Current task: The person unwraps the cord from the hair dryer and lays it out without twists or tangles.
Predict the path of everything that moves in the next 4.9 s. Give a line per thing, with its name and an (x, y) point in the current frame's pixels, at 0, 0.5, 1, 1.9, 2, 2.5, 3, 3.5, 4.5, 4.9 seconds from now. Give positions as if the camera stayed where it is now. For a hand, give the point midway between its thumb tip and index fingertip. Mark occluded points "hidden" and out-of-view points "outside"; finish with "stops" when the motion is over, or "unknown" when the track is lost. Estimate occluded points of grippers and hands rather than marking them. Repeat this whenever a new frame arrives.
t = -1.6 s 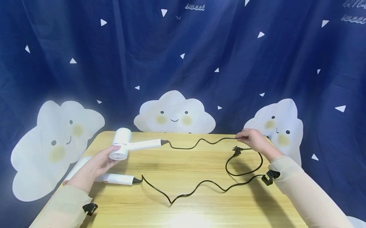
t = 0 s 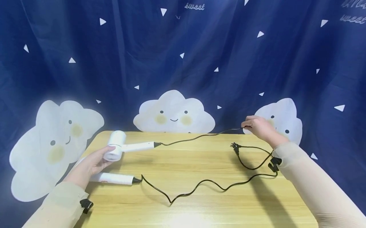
white hair dryer: (121, 148) (119, 148) (122, 153) (123, 155) stops
black hair dryer power cord: (213, 134) (211, 142) (209, 155) (209, 160) (209, 160) (211, 162) (212, 164) (212, 162) stops
right hand: (243, 128) (239, 138) (236, 151) (234, 158) (233, 158) (231, 162) (228, 166) (230, 164) (240, 160) (247, 158)

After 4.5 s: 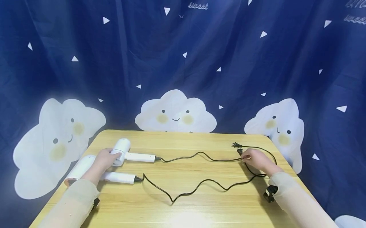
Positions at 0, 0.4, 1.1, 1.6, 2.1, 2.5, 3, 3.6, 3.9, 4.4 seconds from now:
right hand: (242, 160) (249, 158) (260, 160) (261, 161) (261, 160) (262, 155) (261, 145) (262, 143) (269, 152) (273, 164)

